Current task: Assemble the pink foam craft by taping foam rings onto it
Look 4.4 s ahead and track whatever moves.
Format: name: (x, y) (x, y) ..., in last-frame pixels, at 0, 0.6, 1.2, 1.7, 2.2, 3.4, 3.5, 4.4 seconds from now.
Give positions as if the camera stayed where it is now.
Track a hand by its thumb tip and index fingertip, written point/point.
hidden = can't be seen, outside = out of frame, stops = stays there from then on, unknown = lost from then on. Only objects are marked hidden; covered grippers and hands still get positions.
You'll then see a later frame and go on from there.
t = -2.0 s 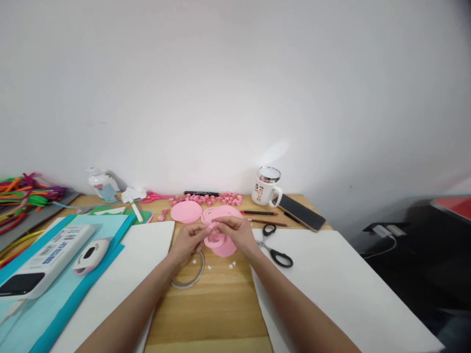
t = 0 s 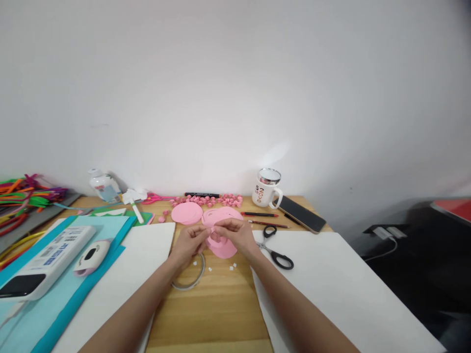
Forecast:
right hand: (216, 231)/(216, 226) (216, 232)/(217, 229) (215, 233)/(217, 231) (216, 232)/(215, 230) (217, 229)/(215, 228) (216, 231)/(214, 228) (216, 231)/(214, 228) (209, 245)/(217, 234)

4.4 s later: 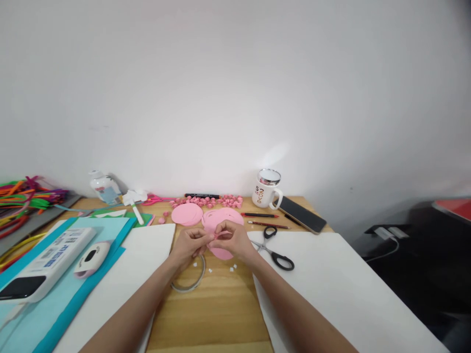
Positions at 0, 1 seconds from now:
right hand: (209, 246)/(217, 236) (216, 232)/(219, 228)

